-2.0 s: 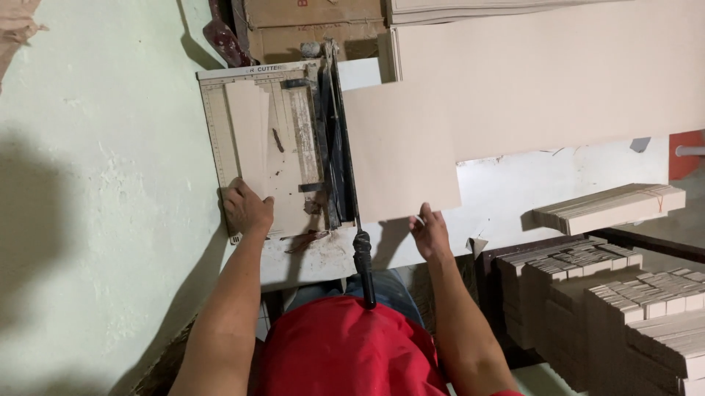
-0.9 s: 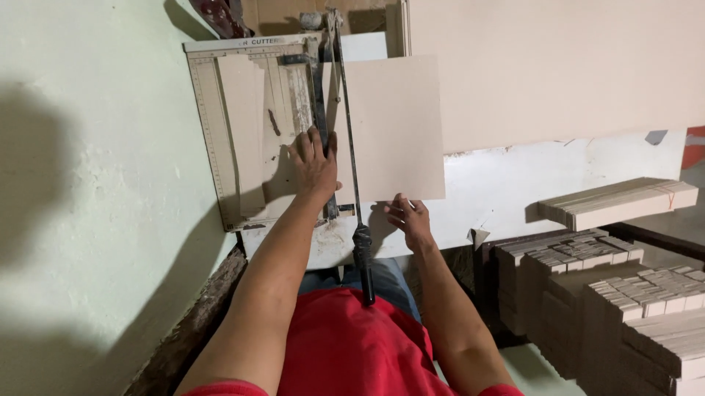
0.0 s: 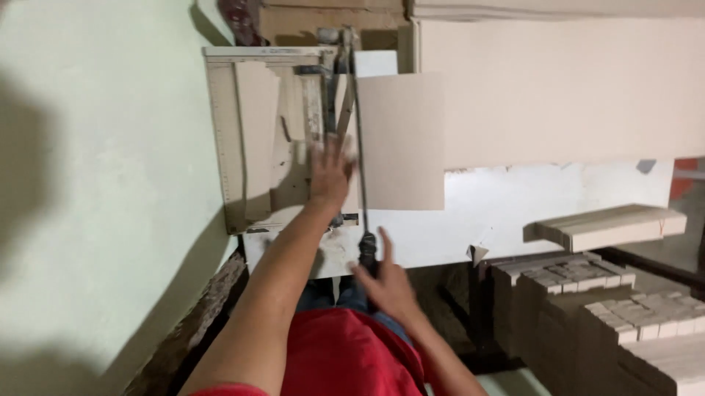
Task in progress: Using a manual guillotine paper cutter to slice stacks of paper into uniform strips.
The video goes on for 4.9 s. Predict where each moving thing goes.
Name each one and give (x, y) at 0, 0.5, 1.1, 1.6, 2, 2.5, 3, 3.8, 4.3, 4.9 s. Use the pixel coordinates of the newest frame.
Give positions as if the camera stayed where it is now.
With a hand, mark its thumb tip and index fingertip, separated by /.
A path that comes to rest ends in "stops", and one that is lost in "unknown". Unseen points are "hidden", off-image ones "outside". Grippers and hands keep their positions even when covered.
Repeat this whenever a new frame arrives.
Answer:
beige paper sheet: (401, 142) (401, 142) (407, 146) (404, 167) (405, 167) (384, 142) (384, 139) (394, 140) stops
beige paper strip: (347, 141) (284, 149) (261, 136) (261, 136) (261, 136) (261, 136) (261, 136) (261, 136) (261, 136) hidden
beige paper strip: hidden hidden hidden hidden hidden hidden hidden (346, 137) (347, 145) (237, 136)
left hand: (348, 194)/(350, 155) (310, 207)/(303, 210) (285, 189)/(280, 163) (307, 197)/(305, 175) (315, 197)/(313, 174) (325, 196)/(326, 171) (351, 196)/(345, 151) (345, 197)/(343, 151) (357, 203)/(351, 199) (271, 196)/(271, 197)
right hand: (350, 264)/(377, 229) (352, 229)/(357, 200) (430, 201)/(454, 188) (437, 221)/(444, 206) (436, 222)/(443, 207) (422, 197)/(429, 182) (421, 195)/(428, 180) (354, 257)/(370, 227) (369, 249)/(380, 225) (425, 196)/(432, 174)

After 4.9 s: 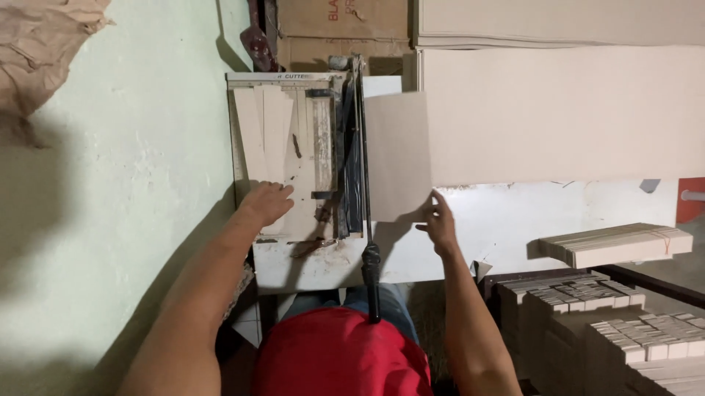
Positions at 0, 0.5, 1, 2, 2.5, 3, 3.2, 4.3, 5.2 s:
guillotine blade arm with black handle: (367, 204) (367, 204) (367, 204) (367, 204) (366, 185) (370, 201) stops
beige paper sheet: (399, 156) (392, 177) (379, 159) (383, 153) (383, 153) (389, 155) (387, 160) (373, 154) (382, 152)
beige paper strip: (251, 151) (273, 155) (273, 153) (273, 147) (273, 147) (273, 147) hidden hidden hidden
beige paper strip: hidden hidden hidden hidden (355, 150) (315, 160) (283, 159) (261, 150) (261, 150)
left hand: (280, 207)/(280, 208) (282, 175)/(253, 143) (281, 175)/(263, 144) (346, 203)/(348, 157) (351, 202)/(352, 159) (332, 225)/(330, 228) (293, 215)/(297, 216) (359, 202)/(355, 161) (347, 201)/(349, 159)
right hand: (426, 210)/(433, 190) (415, 231)/(422, 215) (408, 208)/(414, 192) (366, 251)/(392, 219) (357, 272)/(379, 239) (379, 213)/(416, 188) (379, 218)/(415, 188) (396, 196)/(396, 192) (372, 238)/(391, 212)

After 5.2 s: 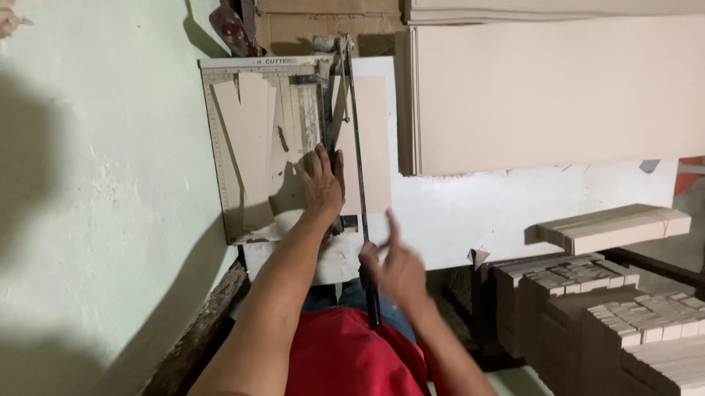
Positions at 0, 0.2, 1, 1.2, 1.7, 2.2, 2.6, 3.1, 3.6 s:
guillotine blade arm with black handle: (361, 198) (356, 177) (364, 202) (366, 198) (366, 198) (366, 198) (366, 198) (366, 198) (364, 189)
beige paper sheet: (363, 145) (363, 145) (363, 145) (363, 145) (375, 141) (380, 142) (375, 159) (352, 144) (356, 144)
beige paper strip: hidden (343, 140) (346, 148) (345, 155) (265, 149) (256, 140) stops
left hand: (337, 198)/(336, 153) (339, 198)/(338, 153) (338, 151)/(327, 149) (353, 192)/(356, 199) (285, 181)/(271, 154) (272, 161)/(241, 130) (291, 165)/(270, 130) (347, 194)/(343, 147) (341, 200)/(340, 145)
right hand: (365, 243)/(383, 213) (350, 268)/(365, 240) (356, 269)/(375, 235) (384, 228)/(381, 221) (377, 196)/(398, 170) (380, 202)/(400, 165) (390, 188)/(388, 187) (372, 176)/(368, 184) (344, 274)/(379, 227)

